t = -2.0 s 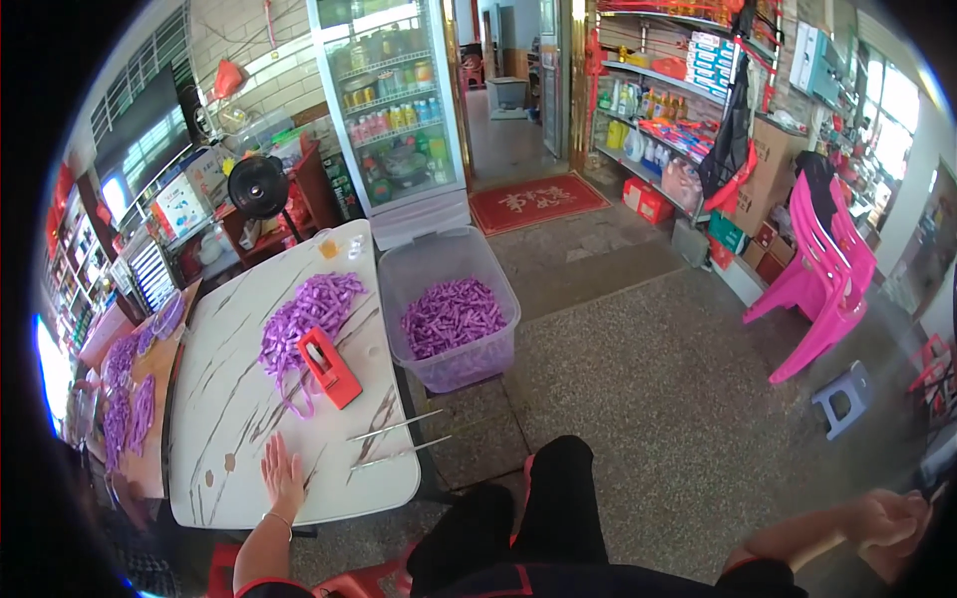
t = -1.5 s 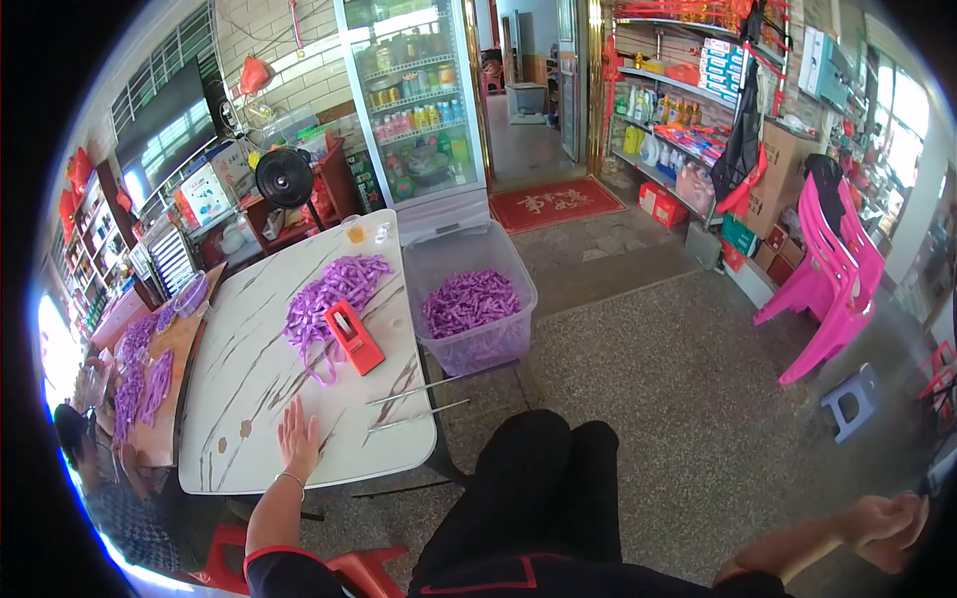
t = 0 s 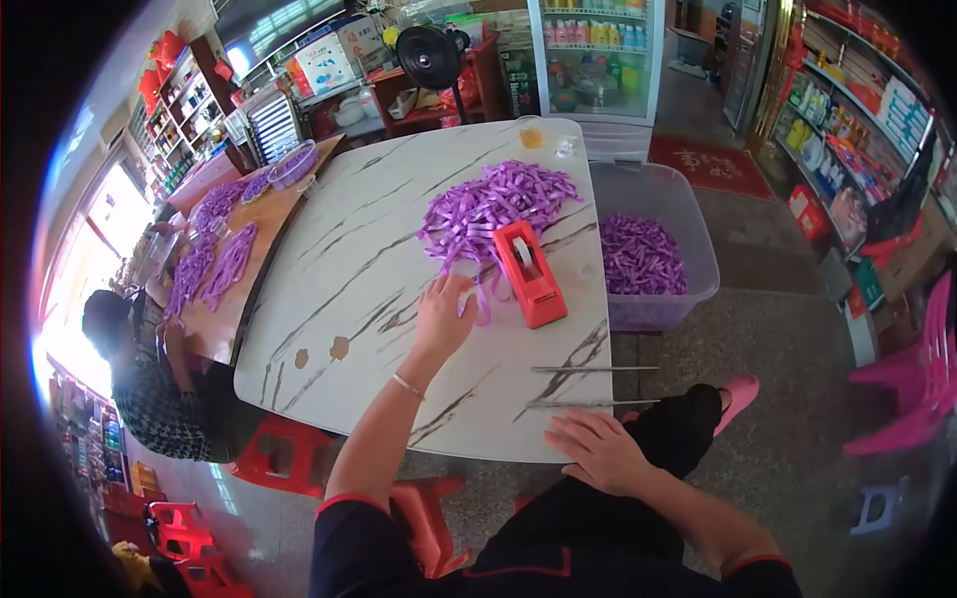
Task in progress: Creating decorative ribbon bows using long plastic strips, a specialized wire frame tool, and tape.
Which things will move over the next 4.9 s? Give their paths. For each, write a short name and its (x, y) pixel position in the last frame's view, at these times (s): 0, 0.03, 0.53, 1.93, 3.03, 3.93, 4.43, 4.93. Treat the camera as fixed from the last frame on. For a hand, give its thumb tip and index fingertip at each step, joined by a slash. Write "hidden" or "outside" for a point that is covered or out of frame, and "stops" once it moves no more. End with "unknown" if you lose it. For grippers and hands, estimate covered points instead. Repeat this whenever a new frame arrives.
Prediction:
purple ribbon strip: (481, 303) (481, 303) (449, 300) (671, 482) (748, 435) (733, 456) (760, 484) (740, 496)
left hand: (474, 298)/(466, 282) (474, 293)/(465, 281) (458, 267)/(454, 269) (659, 429)/(674, 427) (725, 420)/(727, 429) (676, 391)/(665, 418) (654, 465)/(642, 475) (702, 462)/(711, 459)
right hand: (568, 475)/(552, 435) (567, 475)/(550, 436) (564, 476)/(551, 439) (696, 440)/(702, 426) (735, 448)/(741, 424) (731, 511)/(735, 504) (797, 483)/(822, 461) (719, 546)/(735, 526)

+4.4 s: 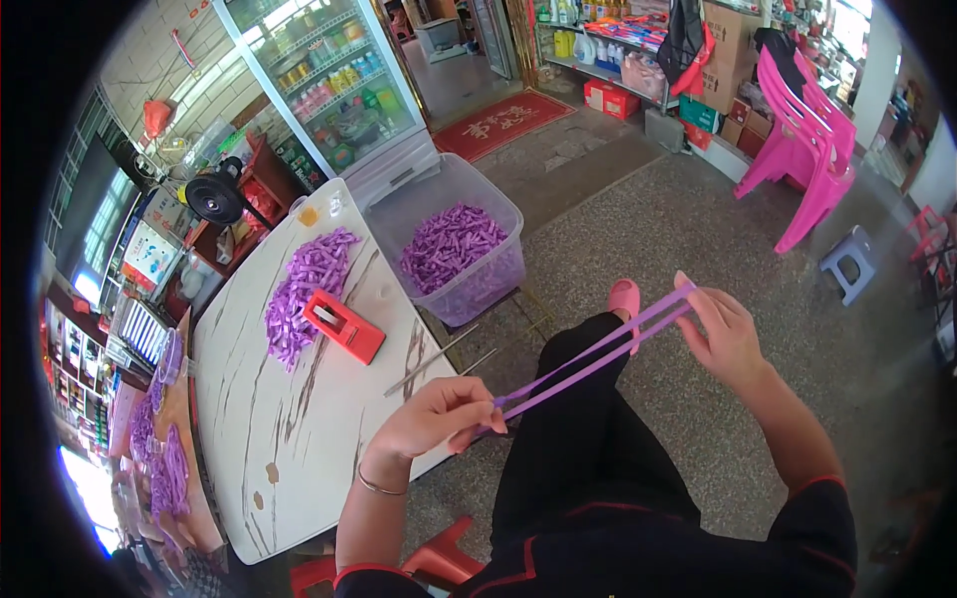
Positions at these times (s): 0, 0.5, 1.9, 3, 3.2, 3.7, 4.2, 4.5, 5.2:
purple ribbon strip: (595, 356) (595, 378) (571, 419) (484, 356) (480, 356) (493, 388) (519, 415) (530, 424) (528, 420)
left hand: (488, 404)/(486, 418) (529, 373)/(530, 366) (565, 388)/(565, 404) (443, 324)/(447, 322) (449, 326)/(452, 324) (470, 338)/(461, 336) stops
right hand: (685, 320)/(685, 285) (663, 424)/(657, 399) (587, 380)/(591, 398) (498, 330)/(495, 335) (495, 345)/(492, 352) (491, 368)/(491, 372) (572, 493)/(568, 491) (586, 508)/(585, 504) (591, 507)/(587, 505)

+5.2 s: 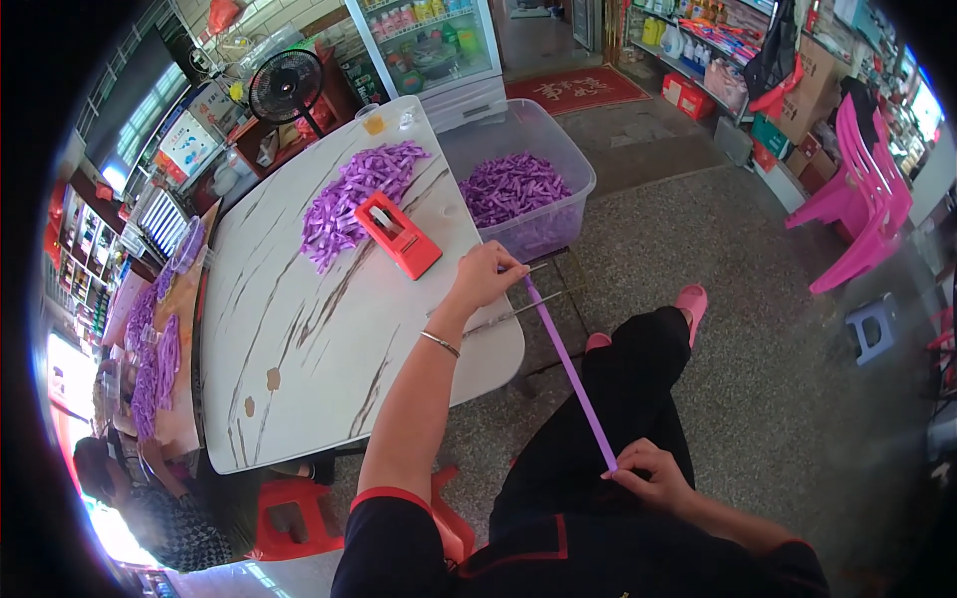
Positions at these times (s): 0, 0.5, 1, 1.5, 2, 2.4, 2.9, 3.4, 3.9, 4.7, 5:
purple ribbon strip: (571, 374) (580, 341) (508, 227) (541, 313) (558, 333) (541, 305) (539, 300) (536, 296) (537, 292) (530, 289) (535, 297)
left hand: (525, 271)/(516, 273) (526, 274)/(519, 274) (502, 256)/(499, 263) (522, 273)/(520, 272) (524, 277)/(521, 273) (521, 273)/(517, 270) (521, 265)/(518, 266) (525, 277)/(520, 275) (524, 288)/(530, 281) (531, 329)/(536, 315) (532, 334)/(547, 312)
right hand: (614, 478)/(609, 475) (625, 394)/(616, 384) (486, 149)/(471, 159) (539, 310)/(539, 319) (599, 390)/(586, 403) (569, 319)/(553, 319) (533, 275)/(530, 287) (547, 316)/(548, 320) (543, 317)/(544, 323) (501, 240)/(508, 252) (412, 232)/(424, 235)

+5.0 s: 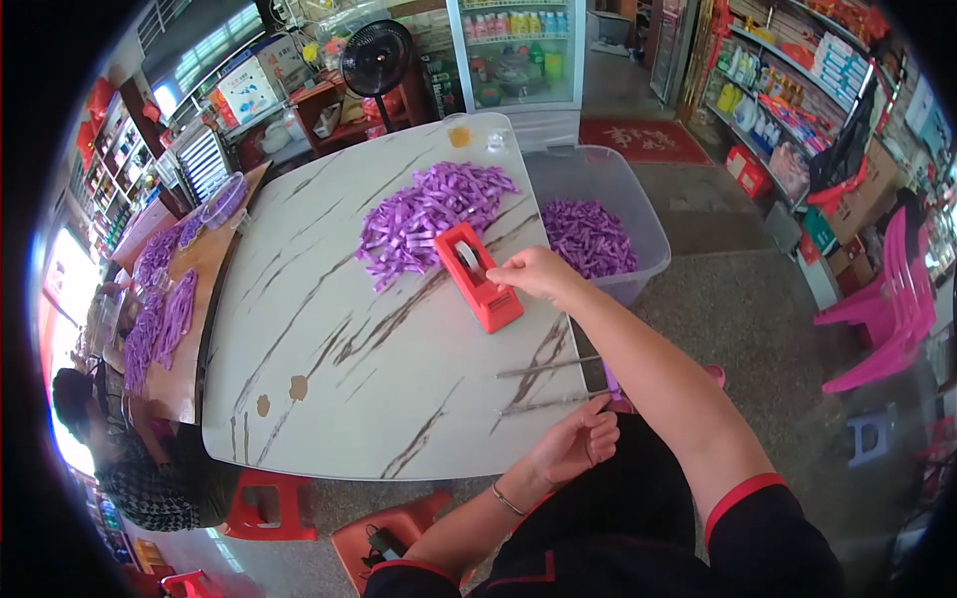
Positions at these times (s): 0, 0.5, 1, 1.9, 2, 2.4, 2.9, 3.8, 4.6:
piece of clear tape: hidden (498, 299) (508, 303) (509, 298) (511, 298) (532, 305) (531, 321) (536, 311) (520, 297)
right hand: (493, 275)/(503, 280) (502, 303)/(505, 307) (514, 307)/(527, 314) (517, 300)/(534, 298) (517, 298)/(534, 295) (545, 305)/(558, 302) (536, 323)/(542, 333) (539, 317)/(543, 324) (532, 286)/(527, 285)

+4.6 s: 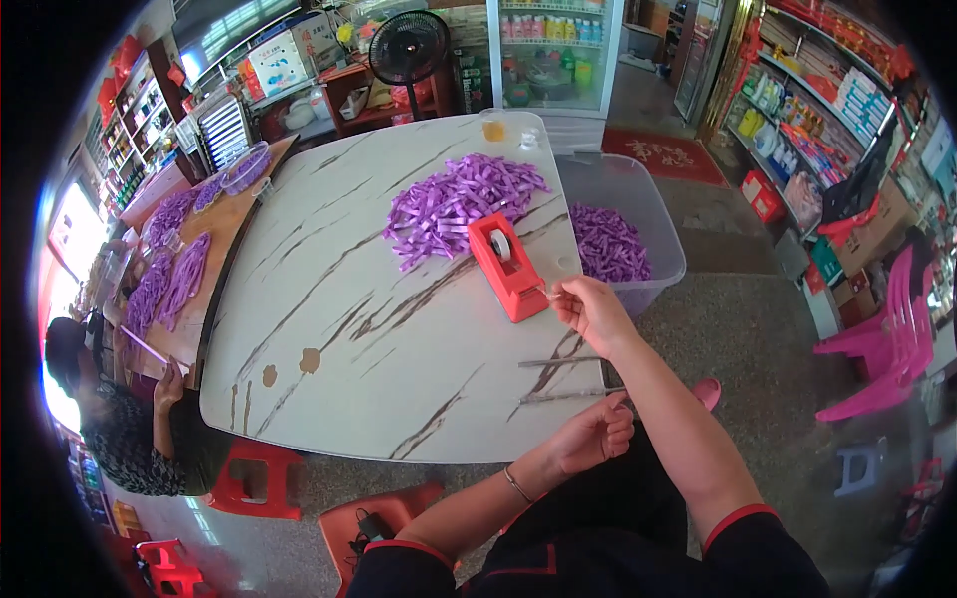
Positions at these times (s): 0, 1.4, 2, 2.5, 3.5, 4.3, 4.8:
piece of clear tape: (547, 295) (551, 305) (583, 241) (566, 221) hidden hidden hidden
left hand: (620, 416)/(636, 398) (622, 414)/(617, 412) (618, 423)/(623, 406) (615, 428)/(630, 401) stops
right hand: (560, 285)/(554, 285) (552, 308)/(561, 300) (582, 236)/(581, 234) (564, 234)/(561, 226) (575, 246)/(567, 260) (529, 261)/(533, 270) (516, 271)/(520, 273)

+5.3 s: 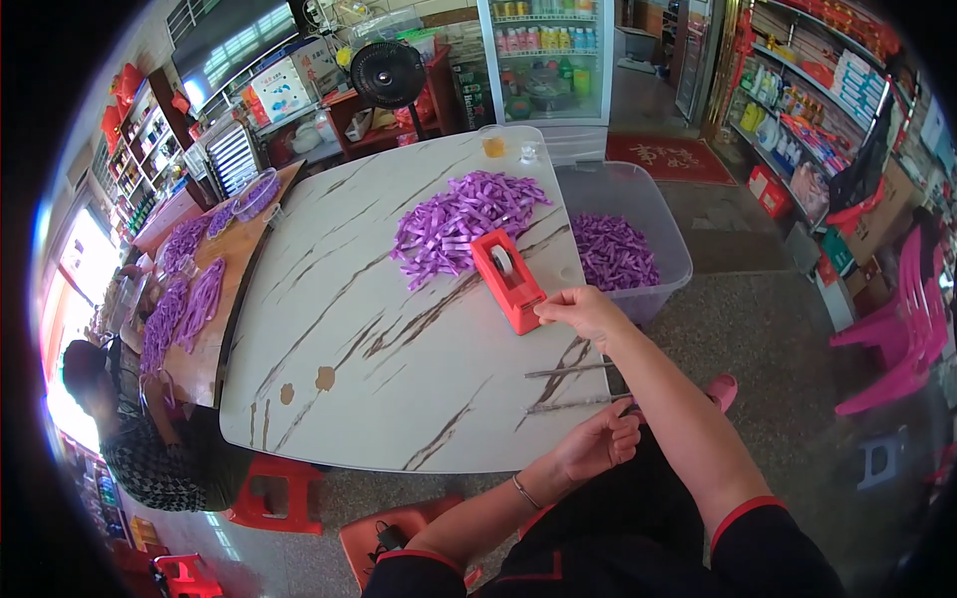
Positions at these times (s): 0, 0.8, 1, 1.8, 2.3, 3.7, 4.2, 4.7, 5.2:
piece of clear tape: (531, 305) (534, 307) (532, 306) (549, 325) (621, 367) hidden hidden hidden hidden
left hand: (627, 422)/(642, 404) (626, 420)/(629, 419) (627, 422)/(646, 403) (626, 426)/(638, 406) (626, 424)/(631, 407) (625, 425)/(638, 402) (622, 426)/(637, 401) (622, 422)/(634, 397) (635, 425)/(644, 403)
right hand: (534, 309)/(538, 313) (540, 314)/(546, 281) (540, 314)/(531, 286) (559, 328)/(541, 281) (627, 365)/(601, 319) (639, 368)/(625, 374) (617, 385)/(605, 384) (630, 373)/(628, 384) (648, 372)/(650, 381)

